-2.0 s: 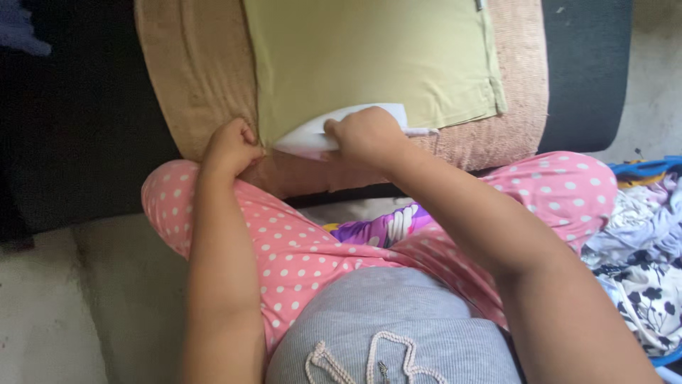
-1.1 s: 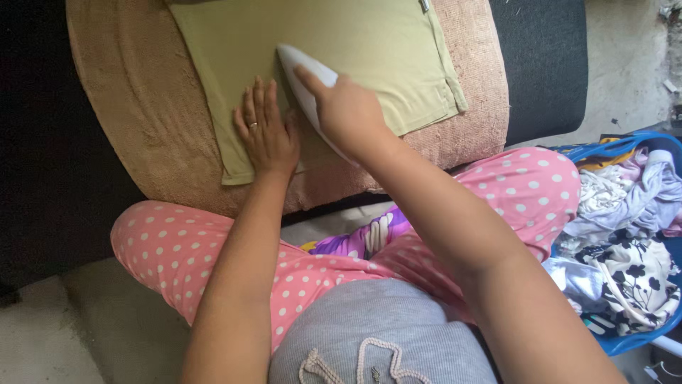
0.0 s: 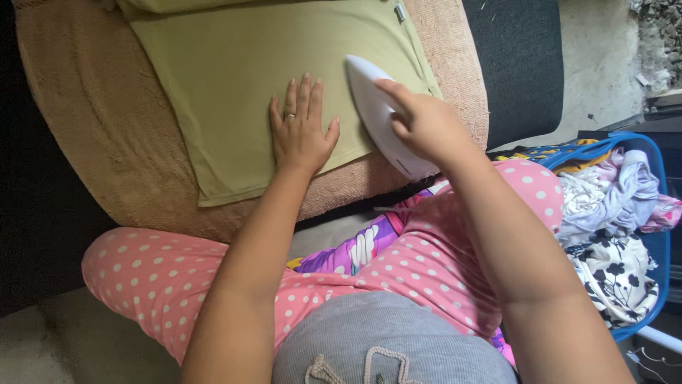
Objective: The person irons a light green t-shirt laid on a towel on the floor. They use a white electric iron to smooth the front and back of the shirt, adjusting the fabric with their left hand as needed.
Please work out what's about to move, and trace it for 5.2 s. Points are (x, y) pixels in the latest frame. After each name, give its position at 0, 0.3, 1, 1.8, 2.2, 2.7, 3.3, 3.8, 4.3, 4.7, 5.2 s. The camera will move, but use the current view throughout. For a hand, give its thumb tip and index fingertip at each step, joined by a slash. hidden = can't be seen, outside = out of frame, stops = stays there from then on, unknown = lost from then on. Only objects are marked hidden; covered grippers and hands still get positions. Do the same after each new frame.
white electric iron: (392, 118) (349, 65) (437, 95) (383, 20) (409, 72) (287, 99) (203, 64) (230, 171) (204, 91) (206, 101) (257, 193)
left hand: (336, 122)/(317, 82) (332, 123)/(315, 81) (331, 122)/(313, 81) (329, 121)/(313, 83) (328, 121)/(310, 84) (198, 162)/(177, 152) (202, 163)/(195, 169) (202, 166)/(196, 171) stops
right hand: (394, 118)/(379, 76) (355, 51)/(337, 13) (439, 88)/(435, 45) outside (415, 73)/(413, 31) (294, 98)/(267, 59) (171, 33)/(170, 13) (238, 174)/(219, 139) (182, 65)/(164, 40) (188, 81)/(167, 50) (260, 204)/(234, 171)

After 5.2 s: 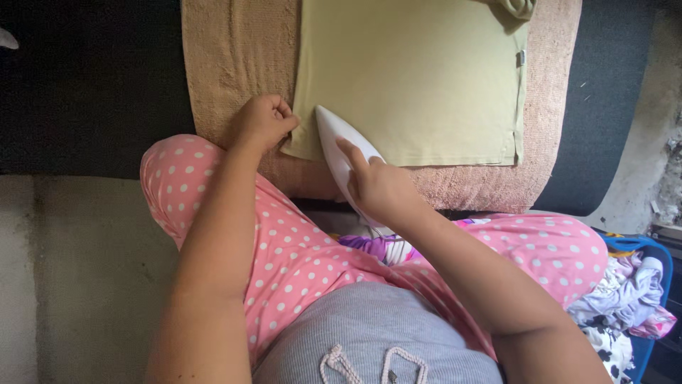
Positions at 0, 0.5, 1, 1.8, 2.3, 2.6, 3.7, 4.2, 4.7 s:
white electric iron: (355, 165) (341, 126) (334, 125) (409, 175) (406, 114) (431, 144) (493, 101) (475, 131) (484, 89)
left hand: (295, 121)/(287, 120) (298, 135)/(288, 136) (287, 139)/(285, 144) (288, 139)/(277, 130) (358, 71)/(365, 56) (361, 83)/(357, 47) (356, 86)/(350, 44) (359, 90)/(354, 49) (412, 120)/(418, 77)
right hand: (351, 177)/(345, 136) (339, 127)/(332, 87) (328, 131)/(319, 90) (408, 173)/(409, 134) (409, 111)/(405, 71) (428, 152)/(428, 110) (498, 107)/(492, 59) (485, 148)/(467, 108) (487, 94)/(495, 44)

